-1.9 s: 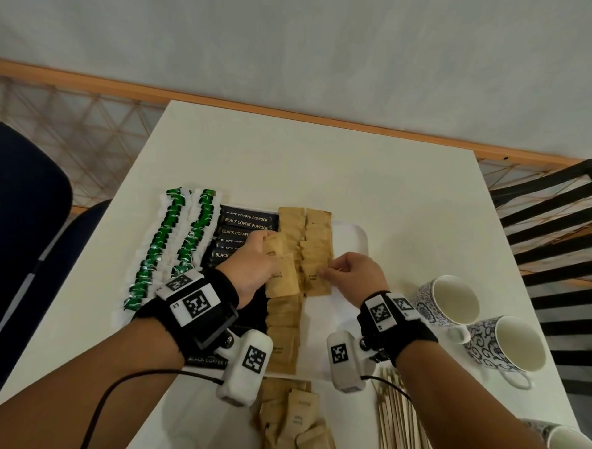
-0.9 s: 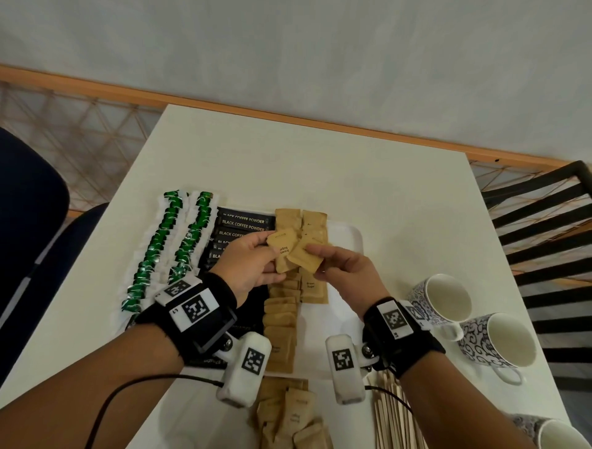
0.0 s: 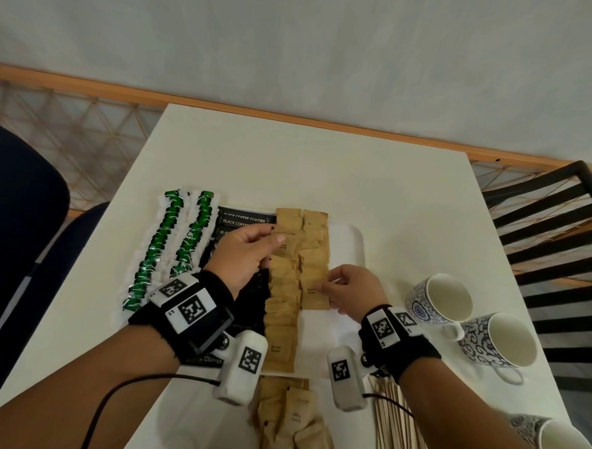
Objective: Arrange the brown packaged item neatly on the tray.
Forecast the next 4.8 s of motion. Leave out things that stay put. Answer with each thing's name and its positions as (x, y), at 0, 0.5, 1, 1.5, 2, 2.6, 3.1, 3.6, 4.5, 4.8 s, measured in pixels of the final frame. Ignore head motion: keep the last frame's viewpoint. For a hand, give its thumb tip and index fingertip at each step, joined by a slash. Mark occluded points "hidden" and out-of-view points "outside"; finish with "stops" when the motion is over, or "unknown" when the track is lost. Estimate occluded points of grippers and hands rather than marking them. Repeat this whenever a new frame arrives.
bunch of brown sugar packets: (292, 415) (292, 415) (292, 415) (292, 415) (292, 415) (292, 415) (292, 415) (292, 415) (289, 390) (289, 387)
brown sugar packet: (287, 243) (307, 250) (321, 295) (316, 303) (311, 304) stops
left hand: (281, 235)/(284, 229) (294, 265)/(299, 259) (293, 267)/(293, 256) (318, 288)/(308, 267) (301, 267)/(297, 262) (312, 291)/(310, 273) (310, 288)/(305, 268) (287, 431)/(281, 411) outside (280, 437)/(267, 407)
right hand: (316, 282)/(324, 282) (330, 255)/(324, 259) (324, 286)/(325, 288) (315, 289)/(330, 274) (335, 267)/(333, 244) (324, 265)/(331, 250) (311, 307)/(325, 272) (313, 386)/(312, 372) outside outside

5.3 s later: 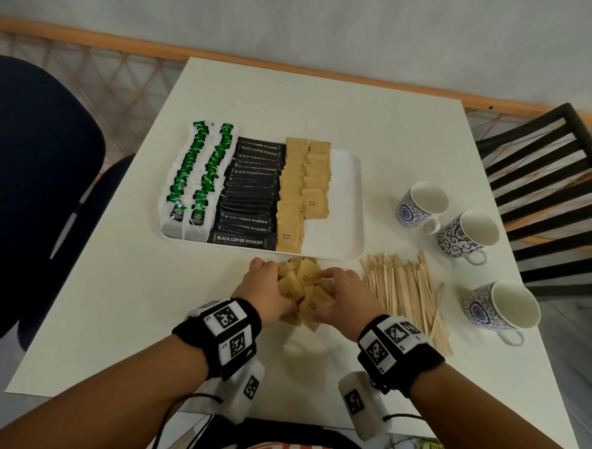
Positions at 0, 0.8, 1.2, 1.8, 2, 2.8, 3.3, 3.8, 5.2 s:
bunch of brown sugar packets: (303, 290) (308, 279) (251, 255) (264, 230) (261, 228) (273, 214) (282, 218) (272, 209) (285, 216)
brown sugar packet: hidden hidden (299, 278) (266, 289) (258, 288) (323, 213) (317, 214) hidden hidden
brown sugar packet: hidden hidden hidden hidden hidden (288, 196) (302, 207) (315, 206) (316, 218)
brown sugar packet: hidden hidden hidden hidden hidden (276, 206) (284, 206) (283, 197) (293, 210)
brown sugar packet: hidden hidden (250, 231) (251, 200) (251, 194) (262, 175) (269, 176) (264, 169) (281, 178)
left hand: (295, 303)/(280, 272) (317, 294)/(310, 278) (255, 263)/(253, 249) (263, 226)/(262, 218) (262, 219)/(262, 211) (276, 194)/(275, 190) (283, 197)/(283, 192) (283, 192)/(283, 185) (294, 200)/(294, 194)
right hand: (308, 313)/(319, 272) (311, 301)/(316, 274) (297, 291)/(309, 261) (270, 288)/(277, 269) (259, 301)/(263, 268) (328, 209)/(332, 212) (320, 202)/(333, 203) (318, 203)/(320, 207) (322, 191)/(327, 186)

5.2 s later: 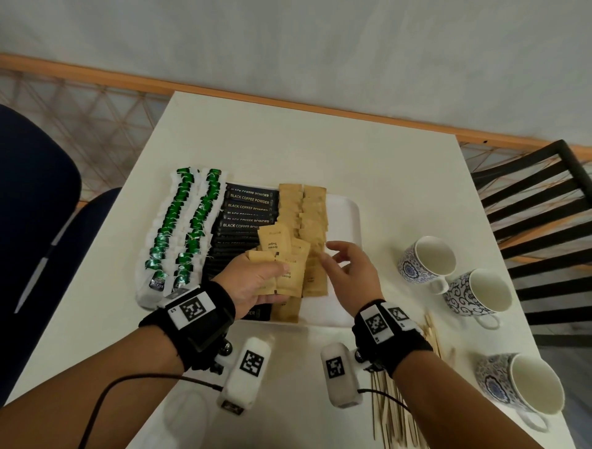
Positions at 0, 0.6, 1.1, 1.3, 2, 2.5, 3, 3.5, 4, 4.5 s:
bunch of brown sugar packets: (279, 267) (268, 268) (276, 273) (280, 273) (258, 254) (262, 257) (273, 264) (276, 270) (275, 273) (262, 261)
brown sugar packet: (299, 259) (323, 263) (310, 273) (309, 266) (319, 288) (313, 285) (315, 289) (315, 289) hidden hidden
brown sugar packet: (289, 276) (282, 273) (292, 281) (296, 292) (277, 256) (281, 257) (292, 267) (311, 273) (307, 291) (314, 305)
brown sugar packet: (275, 240) (263, 239) (274, 246) (281, 244) (251, 225) (258, 227) (268, 233) (275, 242) (277, 244) (259, 228)
left hand: (290, 267)/(290, 256) (281, 265)/(283, 255) (293, 266)/(295, 257) (298, 270)/(297, 260) (270, 251)/(271, 241) (277, 252)/(276, 241) (287, 260)/(282, 249) (291, 256)/(296, 251) (296, 277)/(292, 262) (276, 258)/(276, 249)
right hand: (321, 253)/(326, 245) (332, 261)/(332, 260) (318, 273)/(316, 267) (312, 273)/(313, 270) (326, 285)/(325, 286) (317, 277)/(324, 275) (323, 268)/(330, 268) (314, 270)/(317, 261) (312, 289)/(305, 276) (316, 301)/(318, 289)

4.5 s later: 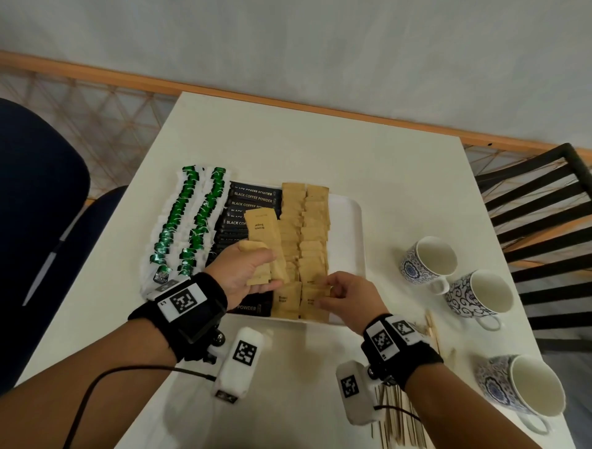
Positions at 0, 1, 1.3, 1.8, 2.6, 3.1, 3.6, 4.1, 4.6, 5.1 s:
bunch of brown sugar packets: (264, 257) (275, 280) (272, 282) (284, 306) (263, 264) (266, 262) (276, 267) (269, 267) hidden hidden
brown sugar packet: hidden (307, 272) (317, 266) (318, 288) (319, 301) (313, 300) (316, 310) (316, 310) hidden hidden
brown sugar packet: hidden hidden hidden hidden (281, 275) (289, 263) (308, 280) (304, 279) (300, 302) (305, 301)
left hand: (278, 255)/(278, 246) (294, 279)/(297, 259) (290, 267)/(292, 265) (318, 285)/(313, 294) (279, 272)/(285, 252) (285, 258)/(281, 243) (300, 268)/(304, 256) (297, 268)/(298, 261) (244, 248)/(265, 239) (253, 257)/(255, 240)
right hand: (317, 299)/(319, 287) (303, 261)/(305, 264) (324, 263)/(325, 265) (325, 294)/(327, 288) (321, 298)/(314, 291) (316, 293)/(313, 284) (308, 276)/(309, 255) (319, 284)/(302, 270) (298, 293)/(292, 288) (288, 289)/(280, 284)

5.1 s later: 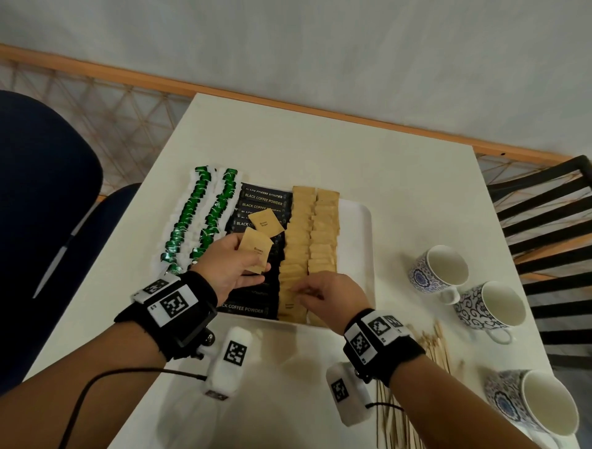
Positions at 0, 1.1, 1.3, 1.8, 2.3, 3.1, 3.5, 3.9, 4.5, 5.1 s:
brown sugar packet: (313, 305) (323, 312) (323, 312) (323, 312) (323, 312) hidden hidden hidden hidden hidden
brown sugar packet: (254, 250) (326, 278) (330, 277) (333, 283) (340, 274) (328, 309) (323, 300) (324, 310) hidden hidden
brown sugar packet: (265, 223) (270, 222) (269, 221) (297, 258) (310, 274) (294, 251) (296, 254) (311, 275) (329, 300) (321, 308)
left hand: (263, 259)/(265, 242) (278, 237)/(258, 210) (273, 232)/(263, 211) (289, 252)/(301, 241) (335, 294)/(329, 262) (281, 250)/(304, 237) (288, 254)/(291, 236) (300, 268)/(304, 259) (302, 270)/(311, 262) (280, 276)/(290, 267)
right hand: (296, 293)/(288, 287) (330, 274)/(330, 268) (336, 273)/(336, 267) (336, 290)/(343, 283) (339, 276)/(347, 261) (335, 306)/(337, 299) (325, 295)/(332, 286) (335, 282)/(338, 279) (331, 297)/(334, 295) (326, 311)/(333, 271)

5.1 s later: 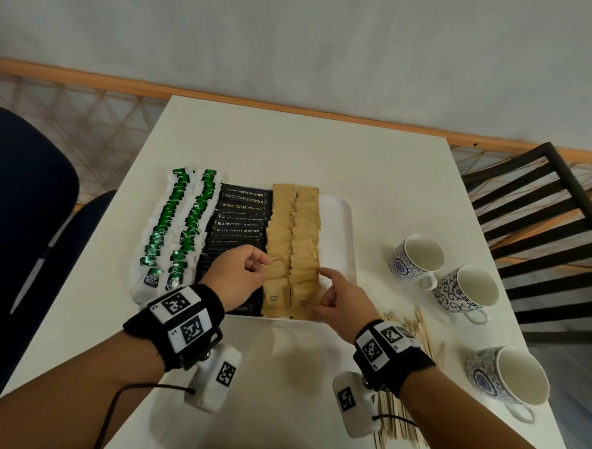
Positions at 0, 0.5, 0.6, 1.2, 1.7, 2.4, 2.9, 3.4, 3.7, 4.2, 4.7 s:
left hand: (263, 272)/(271, 263) (259, 262)/(265, 246) (262, 263)/(267, 246) (259, 238)/(268, 227) (264, 218)/(272, 208) (264, 213)/(272, 204) (230, 253)/(236, 228) (257, 292)/(241, 245) (253, 289)/(236, 267) (258, 240)/(254, 206) (267, 224)/(253, 194)
right hand: (309, 305)/(316, 265) (323, 290)/(324, 259) (325, 289)/(313, 265) (331, 253)/(327, 230) (327, 222)/(321, 212) (331, 225)/(326, 212) (329, 261)/(325, 242) (334, 289)/(325, 266) (331, 291)/(324, 268) (327, 285)/(322, 263) (335, 290)/(330, 269)

